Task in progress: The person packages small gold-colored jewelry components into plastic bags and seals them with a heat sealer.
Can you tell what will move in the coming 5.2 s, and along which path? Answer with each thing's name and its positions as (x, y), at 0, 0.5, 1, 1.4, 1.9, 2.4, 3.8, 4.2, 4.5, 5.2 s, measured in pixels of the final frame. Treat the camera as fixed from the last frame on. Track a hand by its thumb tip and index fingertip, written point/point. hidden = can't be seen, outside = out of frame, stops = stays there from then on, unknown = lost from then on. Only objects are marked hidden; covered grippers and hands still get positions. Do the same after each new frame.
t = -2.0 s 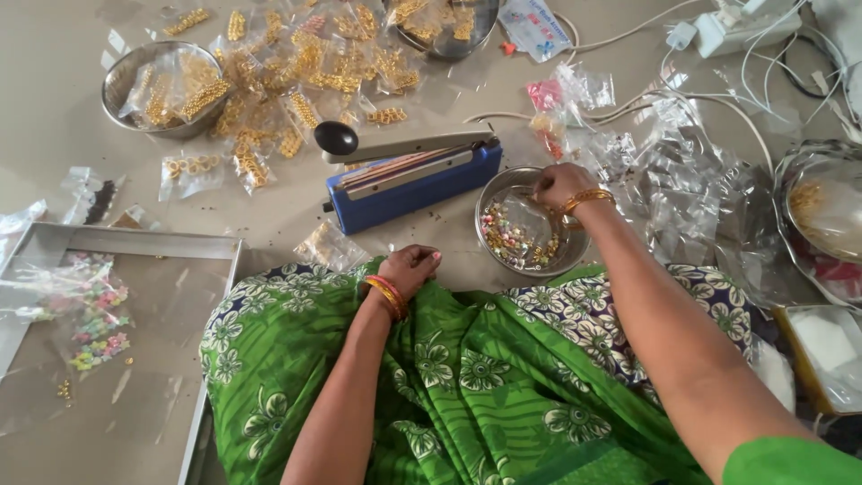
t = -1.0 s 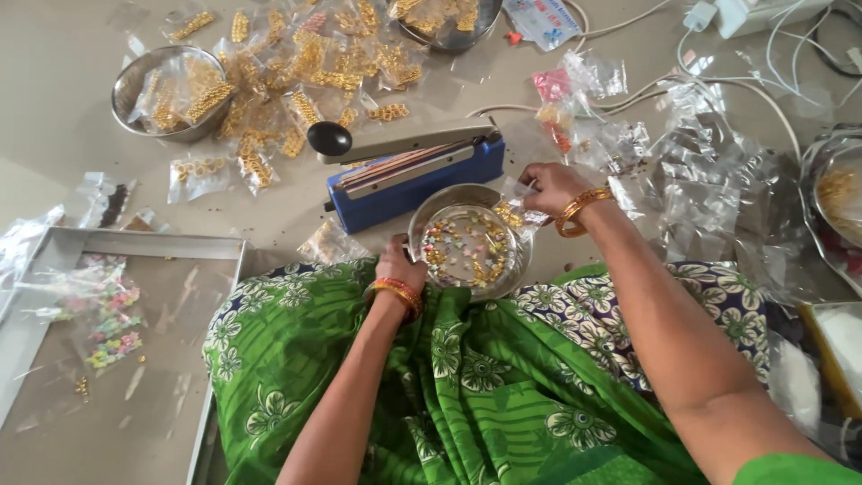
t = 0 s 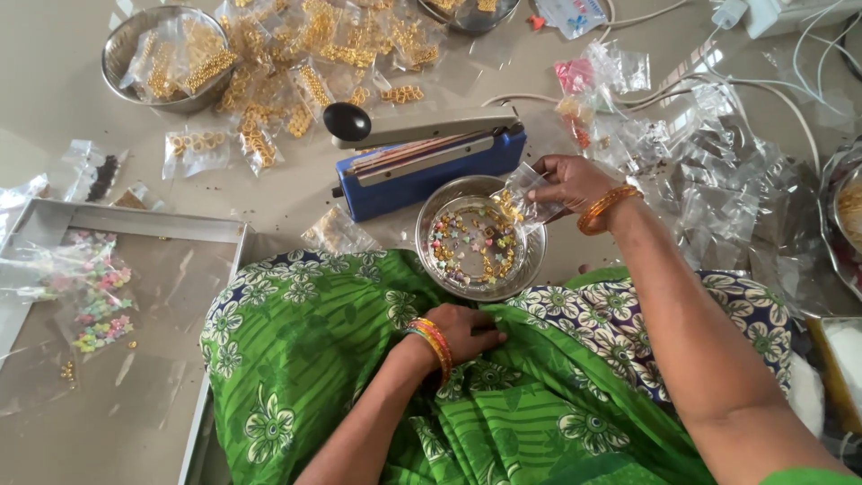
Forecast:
steel bowl of multicolored beads: (480, 238) (482, 238) (480, 239) (421, 208) (454, 253) (602, 279) (602, 279) (602, 279) (602, 279) hidden
steel bowl with patterned rim: hidden hidden hidden (496, 233) (565, 173) (489, 181) (587, 234) (596, 226) (416, 205) (485, 219)
handful of gold beads: hidden hidden hidden hidden (527, 169) (505, 230) hidden hidden (552, 227) (549, 255)
left hand: (502, 337)/(489, 330) (437, 261)/(418, 251) (426, 248)/(409, 242) (351, 239)/(330, 237) (386, 250)/(367, 247) (423, 223)/(408, 200) (529, 289)/(541, 239) (560, 284)/(568, 254) (403, 254)/(355, 222) (409, 240)/(454, 228)
right hand: (531, 196)/(523, 181) (534, 192)/(532, 175) (517, 188)/(529, 186) (522, 212)/(526, 198) (638, 173)/(641, 156) (550, 190)/(550, 184) (534, 203)/(496, 187) (518, 217)/(486, 203) (557, 206)/(544, 204) (561, 230)/(535, 223)

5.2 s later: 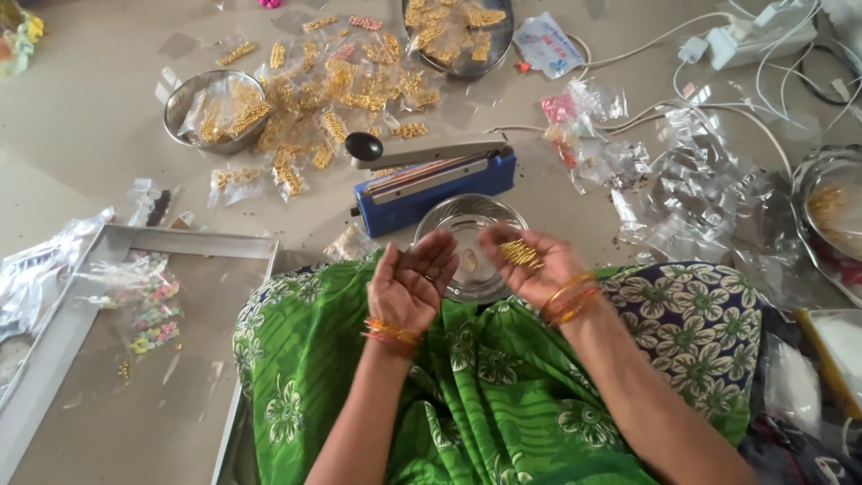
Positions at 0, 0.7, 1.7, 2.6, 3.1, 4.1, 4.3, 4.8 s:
handful of gold beads: (519, 253) (486, 266) (481, 264) (459, 267) (450, 264) (442, 267) (447, 271) (454, 275)
left hand: (399, 244)/(437, 234) (425, 242)/(459, 231) (424, 244)/(456, 235) (415, 240)/(451, 228) (416, 240)/(452, 229) (419, 241)/(456, 232) (424, 242)/(462, 236) (430, 243)/(467, 238)
right hand: (527, 231)/(504, 227) (497, 250)/(469, 252) (494, 244)/(466, 249) (492, 245)/(466, 252) (488, 246)/(459, 253) (478, 268)/(464, 258) (476, 261)/(468, 260) (479, 244)/(460, 258)

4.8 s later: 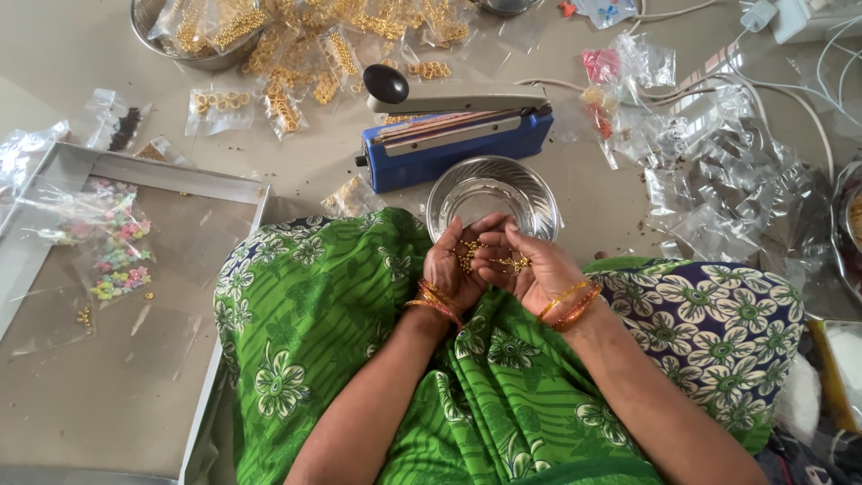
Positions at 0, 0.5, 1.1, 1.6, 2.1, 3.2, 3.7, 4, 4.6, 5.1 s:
right hand: (515, 227)/(490, 239) (503, 252)/(487, 240) (514, 224)/(488, 236) (526, 236)/(495, 240) (514, 254)/(496, 240) (501, 227)/(502, 258) (525, 210)/(498, 251) (514, 237)/(483, 239) (505, 236)/(490, 249) (512, 220)/(488, 244)

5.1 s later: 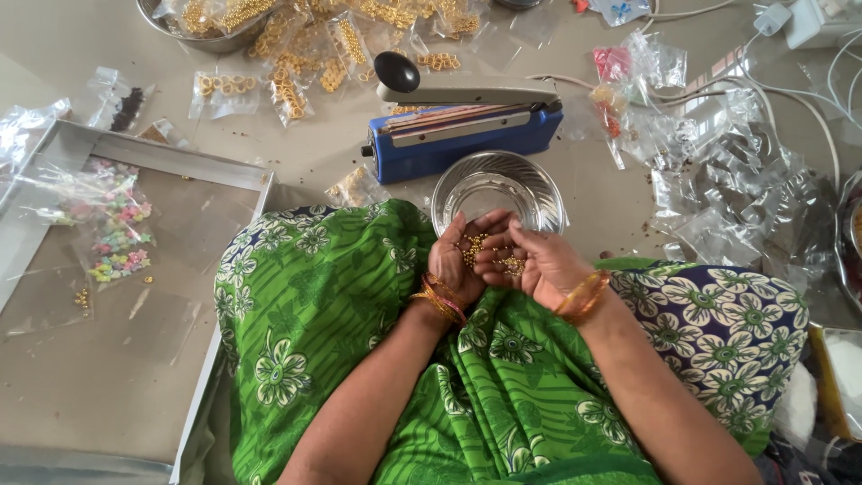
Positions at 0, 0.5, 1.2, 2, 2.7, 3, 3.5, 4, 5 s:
steel bowl with patterned rim: (498, 202) (498, 202) (514, 230) (512, 222) stops
handful of gold beads: (480, 251) (453, 242) (557, 261) (451, 268) (462, 265) (466, 278) hidden hidden (559, 268)
left hand: (460, 209)/(506, 214) (426, 208)/(458, 216) (444, 199)/(439, 238) (422, 217)/(456, 242) (445, 236)/(460, 245) (448, 233)/(457, 267) (467, 240)/(473, 280) (486, 245)/(482, 283) (635, 320)/(610, 269)
right hand: (519, 219)/(493, 243) (529, 234)/(502, 233) (595, 222)/(549, 239) (583, 202)/(531, 202) (515, 235)/(506, 228) (507, 245)/(496, 247) (542, 231)/(535, 236) (526, 251)/(520, 250) (561, 251)/(539, 240)

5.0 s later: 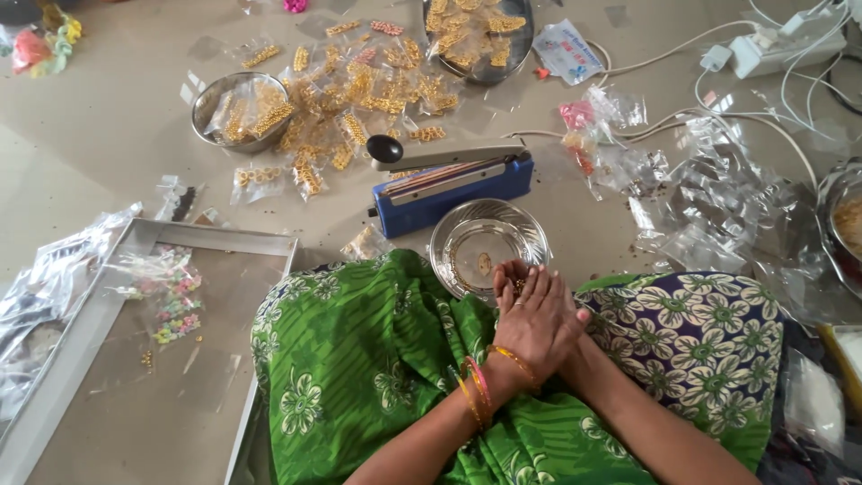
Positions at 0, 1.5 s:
left hand: (578, 314)/(556, 276) (383, 290)/(375, 266)
right hand: (528, 273)/(506, 265) (722, 347)/(731, 401)

